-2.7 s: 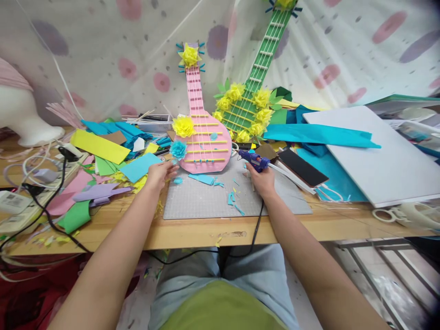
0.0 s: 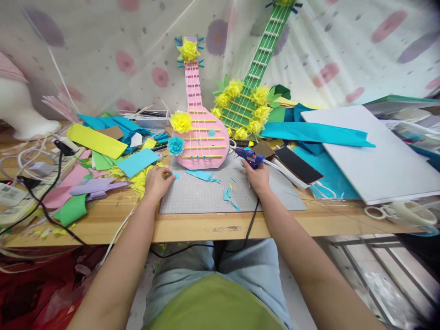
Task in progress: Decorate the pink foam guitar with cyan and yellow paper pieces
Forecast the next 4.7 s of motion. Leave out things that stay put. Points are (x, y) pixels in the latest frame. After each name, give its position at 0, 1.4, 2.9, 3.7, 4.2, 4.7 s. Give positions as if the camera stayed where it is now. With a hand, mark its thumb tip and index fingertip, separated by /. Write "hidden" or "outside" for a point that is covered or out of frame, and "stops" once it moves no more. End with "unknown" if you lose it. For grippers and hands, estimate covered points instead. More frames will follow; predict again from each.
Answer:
blue hot glue gun: (251, 159) (247, 161) (222, 174) (248, 161) (249, 159) (252, 159)
small cyan paper piece: (175, 175) (178, 167) (194, 173) (177, 166) (164, 156) (167, 153)
left hand: (174, 175)/(171, 174) (178, 169)/(175, 167) (198, 177)/(190, 170) (179, 167)/(175, 167) (165, 158)/(161, 156) (169, 155)/(165, 153)
right hand: (243, 161)/(245, 165) (236, 165)/(238, 169) (217, 180)/(220, 178) (237, 163)/(239, 169) stops

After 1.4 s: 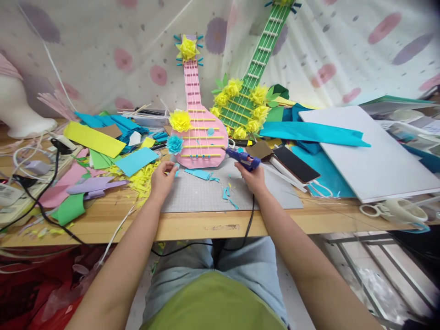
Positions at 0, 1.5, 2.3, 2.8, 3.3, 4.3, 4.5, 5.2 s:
blue hot glue gun: (245, 159) (221, 172) (247, 159) stops
small cyan paper piece: (177, 166) (193, 172) (176, 164) (163, 155) (166, 152) (167, 151) hidden hidden
left hand: (177, 168)/(174, 166) (197, 176)/(189, 169) (178, 165)/(174, 165) (164, 156)/(159, 154) (168, 153)/(163, 152) (170, 149)/(166, 148) (167, 143)/(166, 146) (162, 148)/(161, 150)
right hand: (235, 164)/(237, 168) (216, 179)/(219, 177) (236, 161)/(238, 168) (238, 160)/(239, 167) stops

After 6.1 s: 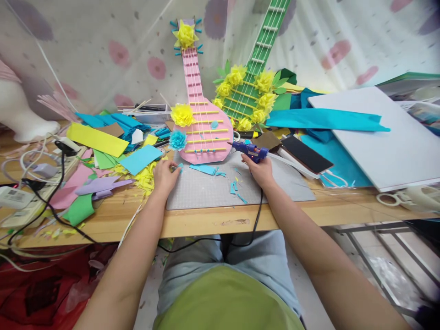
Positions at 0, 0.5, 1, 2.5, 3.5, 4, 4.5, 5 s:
blue hot glue gun: (252, 151) (249, 153) (246, 154) (219, 171) (223, 169) (261, 148) (257, 151) (257, 150)
small cyan paper piece: (180, 166) (181, 164) (177, 167) (196, 168) (197, 167) (178, 160) (161, 149) (169, 143)
left hand: (179, 168)/(177, 167) (180, 166)/(177, 166) (183, 169)/(174, 166) (196, 167)/(191, 165) (198, 168)/(192, 166) (178, 160)/(171, 159) (163, 147)/(156, 145) (171, 144)/(165, 141)
right hand: (242, 155)/(244, 160) (240, 157)/(242, 159) (238, 159)/(241, 161) (217, 177)/(222, 176) (219, 173)/(223, 172) (250, 151)/(251, 158) (246, 153)/(249, 159) (246, 152)/(250, 159)

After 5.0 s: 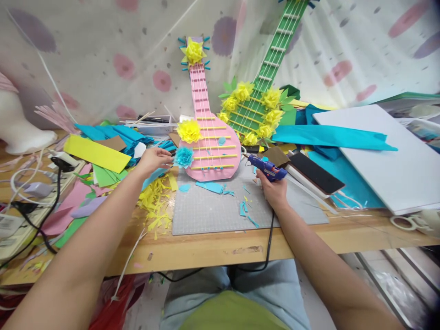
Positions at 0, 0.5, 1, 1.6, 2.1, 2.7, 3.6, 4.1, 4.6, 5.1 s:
blue hot glue gun: (268, 169) (268, 170) (268, 169) (264, 169) (261, 170) (259, 171) (234, 189) (235, 189) (236, 187) (257, 173)
small cyan paper piece: hidden hidden hidden (185, 187) (185, 185) (188, 181) (206, 187) (206, 186) (207, 186) (189, 178)
left hand: (178, 161)/(171, 157) (181, 160)/(175, 156) (173, 143)/(175, 154) (183, 183)/(180, 181) (187, 186)/(181, 188) (188, 182)/(185, 183) (209, 186)/(199, 186) (209, 187)/(200, 186) (210, 189)/(202, 188) (191, 178)/(182, 176)
right hand: (257, 171)/(259, 177) (256, 172)/(258, 177) (257, 172)/(259, 177) (254, 173)/(257, 176) (253, 174)/(255, 177) (250, 176)/(253, 178) (230, 196)/(234, 192) (230, 195)/(234, 192) (231, 193)/(235, 191) (248, 178)/(253, 182)

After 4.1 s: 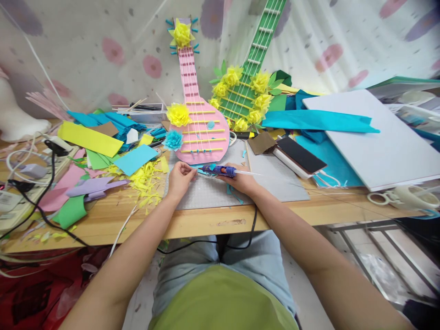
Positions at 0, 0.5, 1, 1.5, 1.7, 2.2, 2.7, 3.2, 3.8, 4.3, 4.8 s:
blue hot glue gun: (222, 171) (223, 169) (243, 155) (246, 154) (248, 155) (249, 155) (248, 155) (248, 154) (247, 155) (241, 158) (240, 157)
small cyan paper piece: (195, 169) (196, 168) (177, 159) (158, 139) (161, 140) (165, 141) (166, 139) hidden hidden hidden hidden
left hand: (198, 169)/(189, 169) (199, 171)/(191, 170) (179, 159)/(170, 158) (157, 140)/(151, 128) (160, 141)/(154, 129) (166, 142)/(160, 131) (168, 141)/(162, 131) (165, 132)/(161, 131) (157, 127)/(155, 132) (177, 170)/(172, 168) (177, 171)/(171, 170)
right hand: (217, 176)/(222, 174) (218, 174)/(223, 173) (235, 160)/(240, 165) (237, 159)/(242, 163) (238, 159)/(244, 163) (238, 159)/(243, 160) (238, 159)/(243, 160) (238, 159)/(243, 160) (238, 158)/(243, 159) (233, 162)/(238, 166) (233, 162)/(236, 164)

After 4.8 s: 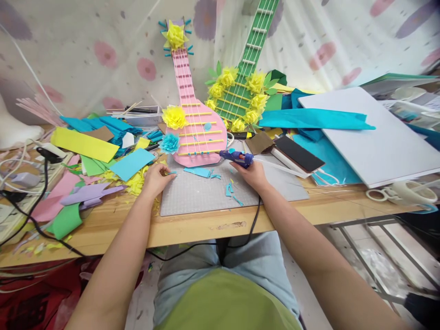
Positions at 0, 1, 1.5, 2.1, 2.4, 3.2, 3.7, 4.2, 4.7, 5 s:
blue hot glue gun: (239, 159) (237, 158) (237, 158) (238, 158) (227, 165) (215, 170) (215, 171) (230, 163) (245, 152) (246, 152)
small cyan paper piece: (173, 172) (175, 171) (176, 170) (173, 166) (187, 168) (192, 170) (191, 170) (188, 169) (176, 159) (175, 154)
left hand: (175, 175)/(169, 173) (173, 169)/(173, 170) (173, 168)/(175, 170) (172, 166)/(172, 168) (184, 170)/(184, 171) (190, 173)/(190, 173) (189, 172)/(190, 173) (186, 169)/(185, 170) (175, 161)/(173, 160) (175, 156)/(172, 156)
right hand: (231, 163)/(235, 166) (230, 164)/(232, 164) (229, 164)/(232, 164) (229, 163)/(232, 163) (220, 172)/(222, 170) (212, 177)/(213, 172) (212, 177)/(213, 173) (224, 169)/(227, 168) (241, 156)/(244, 158) (242, 159)/(252, 158)

